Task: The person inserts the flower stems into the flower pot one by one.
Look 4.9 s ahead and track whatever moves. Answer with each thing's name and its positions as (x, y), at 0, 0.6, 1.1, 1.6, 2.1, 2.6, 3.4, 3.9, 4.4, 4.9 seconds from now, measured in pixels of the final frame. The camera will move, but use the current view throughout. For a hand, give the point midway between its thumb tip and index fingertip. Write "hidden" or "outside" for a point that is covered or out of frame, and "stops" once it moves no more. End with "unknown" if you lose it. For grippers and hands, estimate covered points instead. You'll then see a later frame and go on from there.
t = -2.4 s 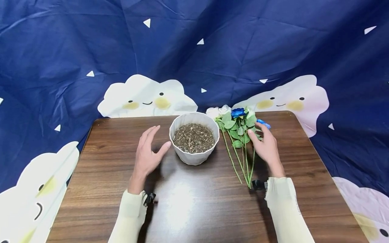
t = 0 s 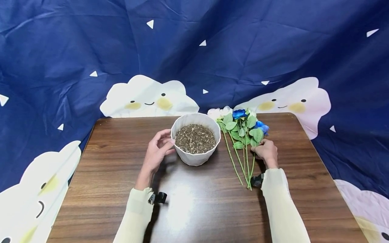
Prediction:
light blue rose: (257, 138) (261, 139) (259, 130) (259, 122) (260, 117) (260, 110) (251, 101) (243, 100) (233, 102) (222, 102)
right hand: (259, 148) (264, 143) (265, 133) (266, 124) (268, 118) (267, 109) (258, 99) (248, 100) (239, 100) (228, 100)

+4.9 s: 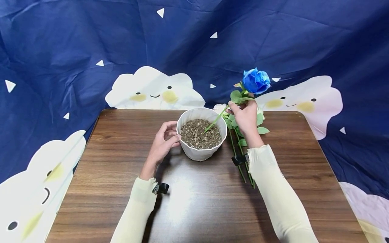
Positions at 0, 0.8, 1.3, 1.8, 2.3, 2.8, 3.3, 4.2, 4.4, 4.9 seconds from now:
light blue rose: (237, 99) (227, 98) (222, 98) (217, 99) (207, 100) (206, 100) (209, 97) (195, 92) stops
right hand: (237, 97) (227, 99) (220, 98) (216, 101) (207, 101) (205, 102) (210, 99) (215, 109) (221, 108) (238, 108)

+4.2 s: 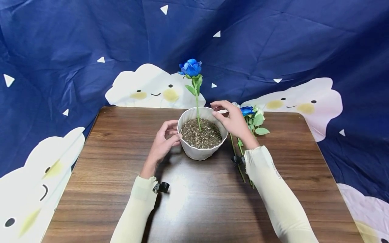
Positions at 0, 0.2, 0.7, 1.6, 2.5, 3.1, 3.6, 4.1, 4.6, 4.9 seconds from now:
pale pink rose: (231, 136) (231, 136) (231, 136) (231, 136) (230, 127) (232, 126) (234, 120) (242, 108) (249, 100) (256, 96)
right hand: (216, 109) (222, 107) (239, 108) (238, 121) (234, 131) (235, 127) (235, 122) (243, 112) (249, 107) (252, 104)

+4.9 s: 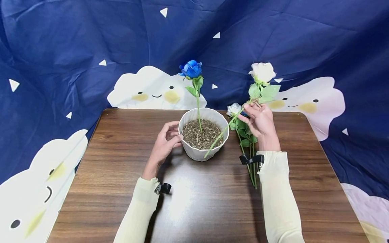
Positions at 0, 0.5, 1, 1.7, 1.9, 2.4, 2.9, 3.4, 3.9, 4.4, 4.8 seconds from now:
pale pink rose: (254, 97) (262, 92) (257, 88) (245, 88) (241, 87) (234, 86) (227, 86) (224, 86) (214, 88) (210, 91) (205, 90)
right hand: (252, 104) (256, 97) (251, 94) (237, 95) (234, 95) (227, 97) (218, 101) (216, 103) (207, 107) (206, 109) (203, 110)

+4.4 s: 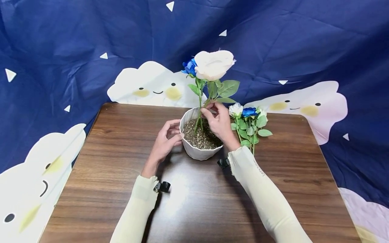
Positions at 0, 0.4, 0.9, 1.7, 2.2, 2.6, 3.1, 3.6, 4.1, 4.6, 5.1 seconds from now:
pale pink rose: (213, 90) (209, 89) (207, 90) (205, 87) stops
right hand: (208, 109) (205, 110) (205, 111) (215, 105) (240, 105) (246, 111) (247, 119) (248, 124) (243, 129) stops

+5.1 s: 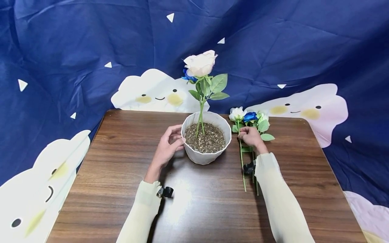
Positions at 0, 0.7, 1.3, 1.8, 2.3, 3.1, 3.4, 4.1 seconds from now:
white rose: (239, 133) (245, 122) (254, 109) (267, 97) (274, 90) (251, 91) (244, 91) (234, 93)
right hand: (244, 133) (248, 123) (256, 113) (268, 101) (272, 95) (249, 98) (238, 103) (228, 109)

